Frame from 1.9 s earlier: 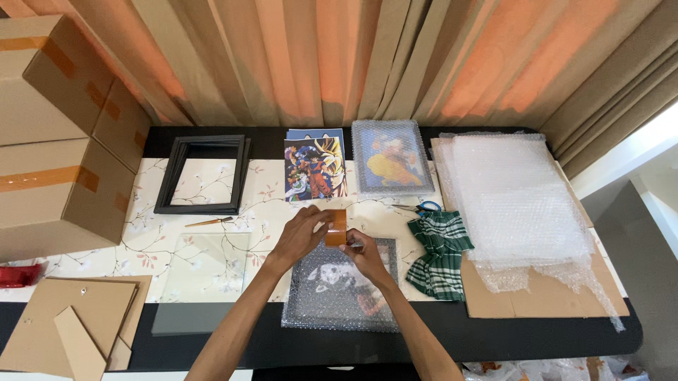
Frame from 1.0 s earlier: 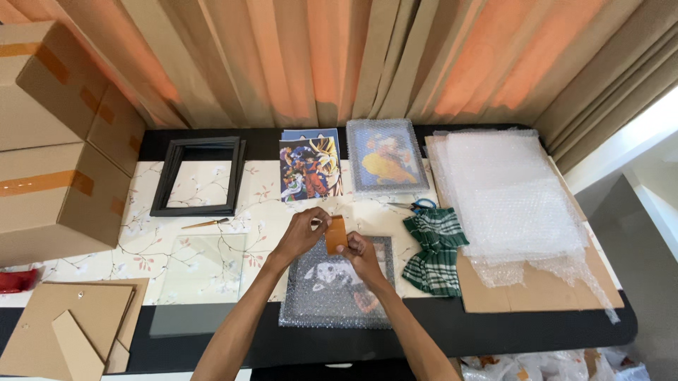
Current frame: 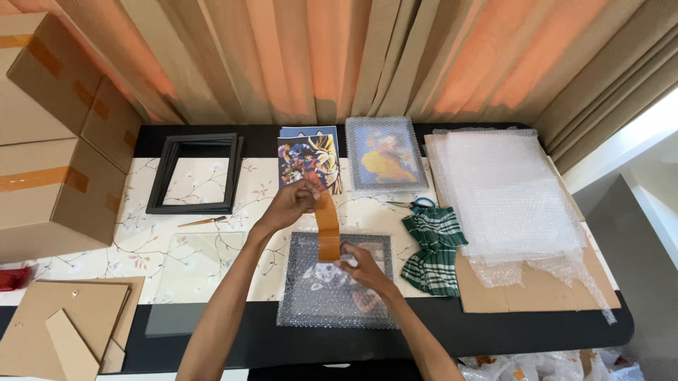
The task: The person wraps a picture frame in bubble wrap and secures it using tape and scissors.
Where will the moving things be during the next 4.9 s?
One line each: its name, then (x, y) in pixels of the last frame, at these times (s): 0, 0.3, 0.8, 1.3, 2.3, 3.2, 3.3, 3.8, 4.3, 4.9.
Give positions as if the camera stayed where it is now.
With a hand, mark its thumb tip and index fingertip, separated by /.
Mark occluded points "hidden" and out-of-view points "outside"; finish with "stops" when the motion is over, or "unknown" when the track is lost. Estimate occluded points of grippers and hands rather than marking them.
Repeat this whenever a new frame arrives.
brown packing tape roll: (329, 246) (339, 222) (344, 211) stops
blue-handled scissors: (413, 204) (413, 204) (413, 204) (416, 203) (413, 185) (393, 194) (386, 196) (369, 196) stops
left hand: (319, 197)/(319, 192) (323, 186)/(327, 178) (341, 189)/(342, 186) (340, 185)/(340, 183) (342, 187)/(343, 184) stops
right hand: (332, 265)/(334, 258) (342, 233)/(344, 232) (398, 211)/(397, 209) (425, 213)/(429, 205) (417, 201)/(424, 178) (395, 213)/(398, 187) (388, 214)/(390, 189) (371, 210)/(374, 193) (373, 207)/(375, 190) (371, 209)/(371, 197)

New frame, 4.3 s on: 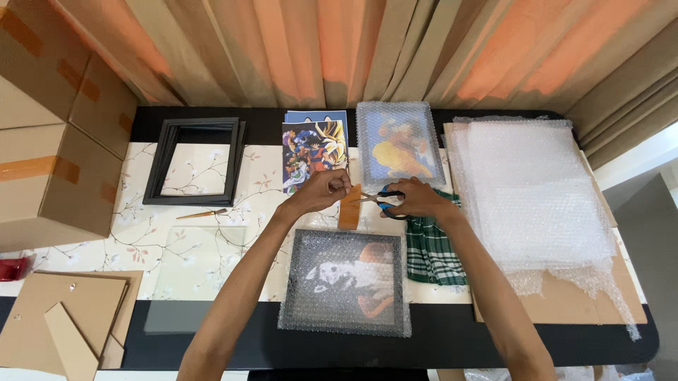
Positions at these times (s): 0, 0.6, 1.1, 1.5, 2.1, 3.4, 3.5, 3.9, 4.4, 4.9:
brown packing tape roll: (349, 215) (349, 215) (349, 216) (349, 217) (350, 217) (348, 189) stops
blue-handled scissors: (380, 200) (376, 200) (375, 201) (375, 203) (375, 205) (432, 219) (427, 216) (430, 222) stops
piece of brown tape: hidden hidden hidden hidden hidden (336, 194) (338, 199) (343, 220) (347, 240) (350, 227)
left hand: (348, 193)/(349, 189) (349, 193)/(351, 189) (348, 194)/(350, 189) (347, 195)/(349, 191) (348, 196)/(350, 192) (328, 190)/(329, 185) (333, 194)/(334, 190) (333, 215)/(338, 209) (302, 225)/(306, 218) (305, 224)/(306, 216)
right hand: (381, 211)/(384, 191) (378, 213)/(379, 198) (380, 210)/(376, 198) (379, 213)/(377, 202) (380, 212)/(378, 202) (435, 229)/(441, 213) (419, 218)/(423, 207) (346, 217)/(347, 215) (349, 236)/(350, 241) (355, 222)/(356, 227)

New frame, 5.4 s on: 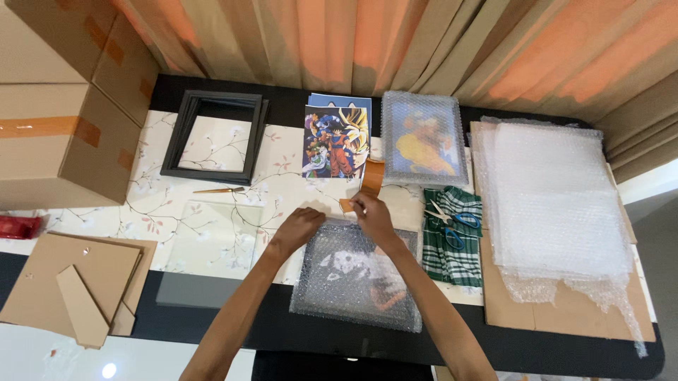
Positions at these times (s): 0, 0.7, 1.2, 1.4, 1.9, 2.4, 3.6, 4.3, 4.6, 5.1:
piece of brown tape: (346, 205) (322, 215) (327, 210) (325, 213) (326, 212) (327, 221) (329, 216) (335, 206) (324, 218) (325, 227)
right hand: (350, 202)/(352, 205) (333, 221)/(325, 216) (330, 207)/(334, 210) (328, 209)/(332, 215) (330, 209)/(334, 218) (330, 224)/(335, 225) (328, 221)/(328, 220) (339, 206)/(338, 207) (331, 221)/(324, 220) (336, 233)/(327, 232)

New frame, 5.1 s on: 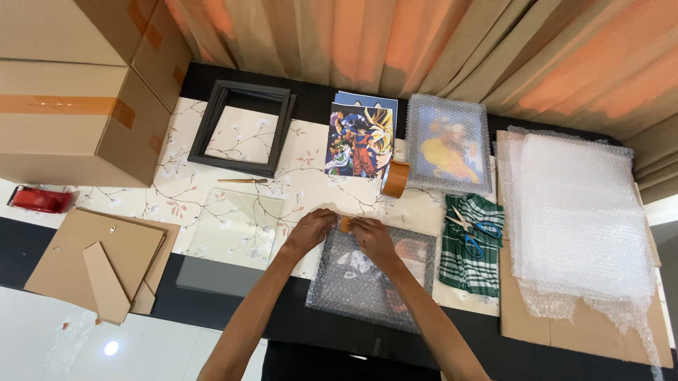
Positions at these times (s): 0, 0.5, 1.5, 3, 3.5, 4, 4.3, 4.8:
brown packing tape roll: (395, 180) (395, 180) (395, 180) (395, 192) (397, 199) (401, 203) stops
left hand: (333, 225)/(335, 226) (332, 231)/(345, 225) (338, 225)/(339, 208) (391, 184)/(393, 179) (393, 174)/(396, 172) (401, 186)/(401, 182) stops
right hand: (356, 232)/(348, 229) (355, 235)/(349, 231) (381, 245)/(379, 237) (392, 197)/(397, 197) (393, 217)/(393, 200) (410, 216)/(410, 206) (477, 232)/(492, 220) (476, 244)/(489, 234)

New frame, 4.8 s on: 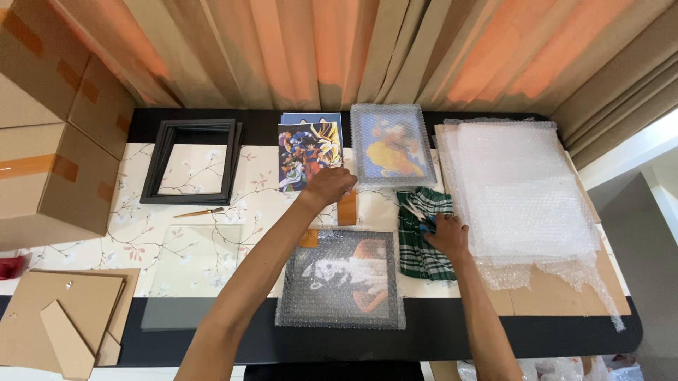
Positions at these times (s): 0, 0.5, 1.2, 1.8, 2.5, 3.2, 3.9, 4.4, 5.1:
brown packing tape roll: (346, 212) (348, 212) (347, 214) (346, 215) (347, 213) (350, 198) stops
blue-handled scissors: (425, 221) (402, 214) (373, 205) (370, 203) (369, 202) (434, 217) (437, 210) stops
piece of brown tape: hidden hidden hidden hidden hidden (351, 187) (363, 221) (373, 231) (400, 212)
left hand: (348, 195)/(345, 192) (348, 195)/(349, 193) (344, 198)/(348, 195) (344, 196)/(349, 195) (343, 191)/(348, 190) (346, 193)/(343, 191) (356, 219)/(354, 224) (366, 227)/(364, 229) (372, 232)/(380, 211)
right hand: (427, 234)/(438, 223) (407, 225)/(411, 202) (376, 218)/(379, 199) (371, 213)/(375, 201) (369, 226)/(374, 199) (434, 232)/(444, 211) (366, 215)/(359, 204) (372, 221)/(371, 226) (403, 206)/(405, 209)

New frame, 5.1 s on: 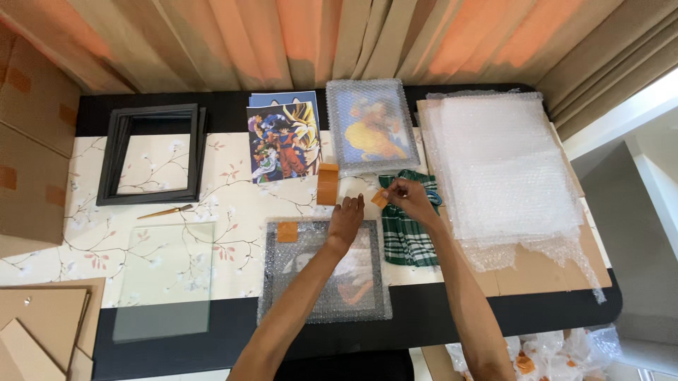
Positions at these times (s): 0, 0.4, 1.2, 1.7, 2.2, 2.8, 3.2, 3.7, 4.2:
piece of brown tape: (380, 199) (382, 199) (371, 222) (378, 209) (367, 226) (367, 232) (364, 231) (366, 232) (368, 234)
left hand: (354, 219)/(360, 197) (351, 225)/(357, 223) (353, 244)/(360, 236) (355, 243)/(360, 236) (355, 244)/(360, 239) (356, 244)/(360, 238) (351, 244)/(360, 237) (347, 242)/(356, 234) (342, 256)/(351, 240)
right hand: (383, 193)/(385, 195) (384, 192)/(389, 196) (374, 221)/(373, 221) (386, 208)/(381, 211) (376, 226)/(371, 227) (376, 234)/(373, 235) (371, 239)/(372, 236) (362, 246)/(361, 228) (359, 271)/(356, 249)

